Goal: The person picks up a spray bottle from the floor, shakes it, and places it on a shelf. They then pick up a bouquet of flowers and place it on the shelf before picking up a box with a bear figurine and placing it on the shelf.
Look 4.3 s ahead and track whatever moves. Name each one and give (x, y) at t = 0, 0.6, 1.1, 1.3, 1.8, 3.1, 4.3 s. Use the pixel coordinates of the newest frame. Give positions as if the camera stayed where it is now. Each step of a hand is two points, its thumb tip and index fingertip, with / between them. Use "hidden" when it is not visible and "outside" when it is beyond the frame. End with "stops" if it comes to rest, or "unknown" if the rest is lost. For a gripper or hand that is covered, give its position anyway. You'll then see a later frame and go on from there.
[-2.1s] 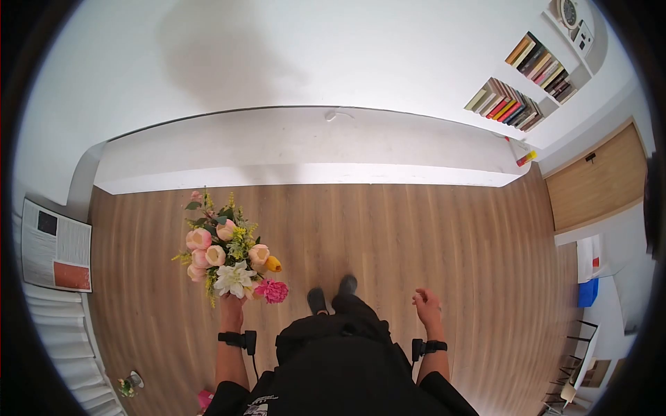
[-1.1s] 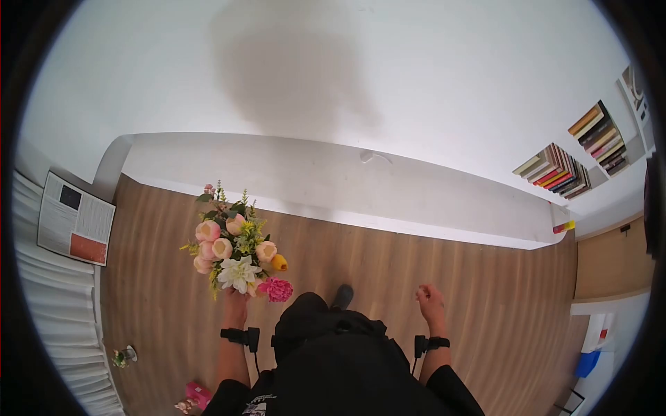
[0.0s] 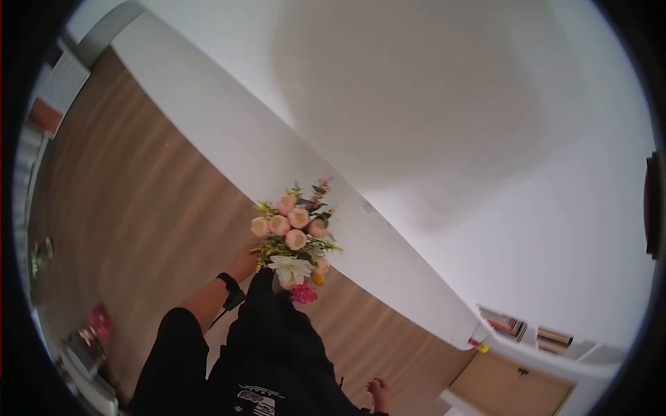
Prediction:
left hand: (261, 255)/(265, 248) (264, 242)/(265, 239) (273, 252)/(273, 251) (273, 251)/(274, 249) (274, 252)/(275, 252) (148, 347)/(148, 346) outside
right hand: (375, 381)/(374, 378) (394, 402)/(393, 399) (399, 411)/(399, 408) (399, 411)/(399, 409) outside (371, 375)/(368, 371) (323, 376)/(320, 375)

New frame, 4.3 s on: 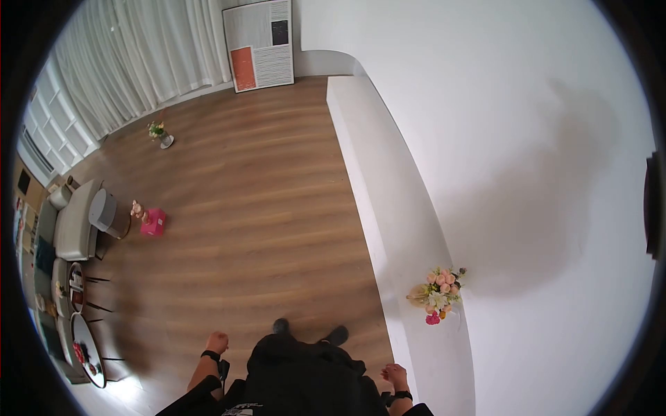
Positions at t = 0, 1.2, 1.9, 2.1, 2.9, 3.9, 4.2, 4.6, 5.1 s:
left hand: (225, 337)/(227, 338) (197, 359)/(201, 360) (200, 363)/(203, 363) (198, 358)/(202, 358) (188, 356)/(192, 356) (153, 281)/(155, 283) (163, 268)/(165, 270) (162, 297)/(164, 299) (181, 272)/(183, 273)
right hand: (388, 366)/(385, 366) (322, 324)/(324, 321) (321, 302)/(322, 301) (313, 278)/(313, 276) (279, 244)/(279, 245) (265, 323)/(268, 321) (277, 361)/(277, 359) (282, 373)/(282, 371) (269, 399)/(269, 398)

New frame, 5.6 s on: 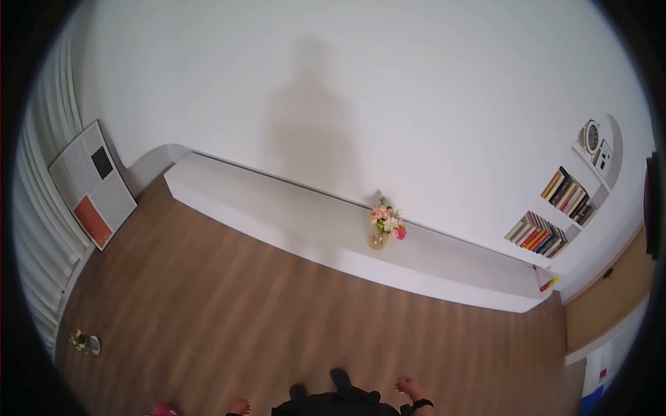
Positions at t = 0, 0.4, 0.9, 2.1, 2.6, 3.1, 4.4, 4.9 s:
left hand: (246, 403)/(247, 407) (252, 408)/(255, 414) (253, 411)/(255, 412) outside outside outside outside outside
right hand: (399, 381)/(397, 380) (405, 415)/(405, 415) outside outside outside outside outside outside

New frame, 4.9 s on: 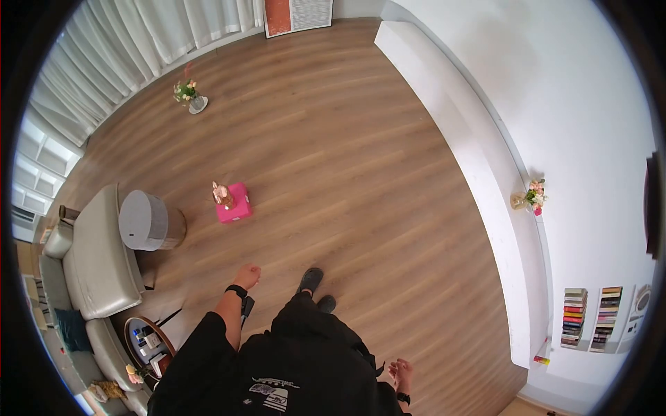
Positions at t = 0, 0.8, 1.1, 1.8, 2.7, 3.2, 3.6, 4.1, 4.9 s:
left hand: (258, 270)/(259, 272) (229, 314)/(231, 312) (220, 318)/(221, 317) (183, 296)/(185, 296) (170, 295)/(174, 297) (167, 285)/(170, 285) (162, 273)/(165, 276) (151, 231)/(154, 233) (171, 209)/(173, 210)
right hand: (397, 364)/(398, 359) (383, 368)/(381, 364) (380, 361)/(378, 358) (335, 353)/(336, 349) (327, 298)/(326, 296) (324, 247)/(323, 247) (303, 225)/(302, 225) (260, 193)/(262, 193) (241, 181)/(242, 182)

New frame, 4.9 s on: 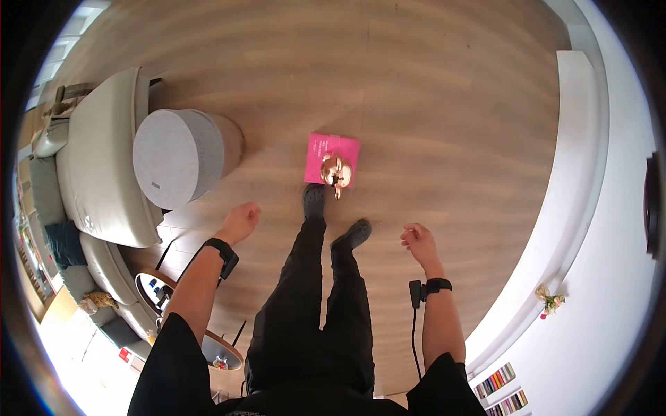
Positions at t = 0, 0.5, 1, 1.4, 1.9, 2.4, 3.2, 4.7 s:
pink patterned box: (332, 160) (332, 160) (332, 160) (332, 157) (332, 157) (332, 157) (333, 159) (494, 291)
rose-gold bear figurine: (336, 174) (336, 174) (336, 174) (337, 172) (337, 173) (337, 174) (340, 179) (525, 371)
left hand: (256, 213)/(257, 212) (285, 193)/(286, 192) (302, 179)/(299, 170) (312, 166)/(309, 155) (318, 164)/(313, 151) (321, 164)/(317, 155) (323, 167)/(320, 157) (491, 325)/(500, 294)
right hand: (408, 232)/(406, 229) (382, 198)/(382, 195) (357, 181)/(363, 173) (346, 174)/(354, 160) (343, 172)/(353, 155) (343, 171)/(352, 159) (346, 175)/(351, 166) (504, 349)/(501, 318)

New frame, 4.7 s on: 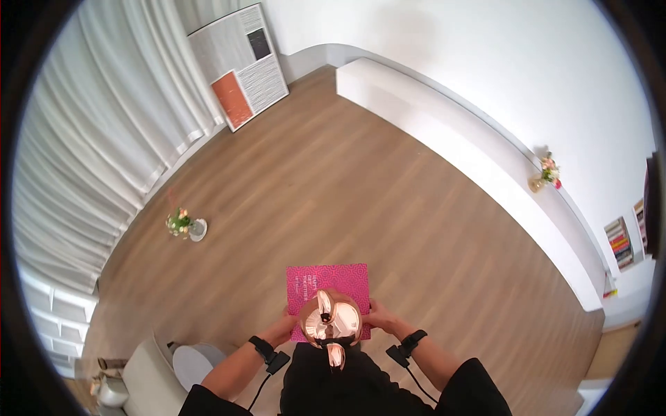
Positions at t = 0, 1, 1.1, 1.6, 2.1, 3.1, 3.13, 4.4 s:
pink patterned box: (328, 300) (367, 242) (368, 241) (406, 206) (447, 186) (470, 131) (470, 130) (479, 97)
rose-gold bear figurine: (330, 320) (371, 255) (373, 253) (411, 213) (454, 190) (476, 133) (476, 132) (492, 103)
left hand: (309, 318)/(308, 301) (341, 246)/(351, 239) (343, 245)/(352, 239) (385, 212)/(392, 209) (432, 183)/(436, 185) (461, 119)/(463, 124) (462, 118)/(464, 123) (473, 90)/(467, 95)
right hand: (351, 319)/(355, 304) (380, 270)/(386, 267) (381, 267)/(387, 265) (427, 224)/(428, 224) (464, 203)/(461, 208) (480, 141)/(479, 152) (480, 140)/(479, 151) (490, 102)/(487, 106)

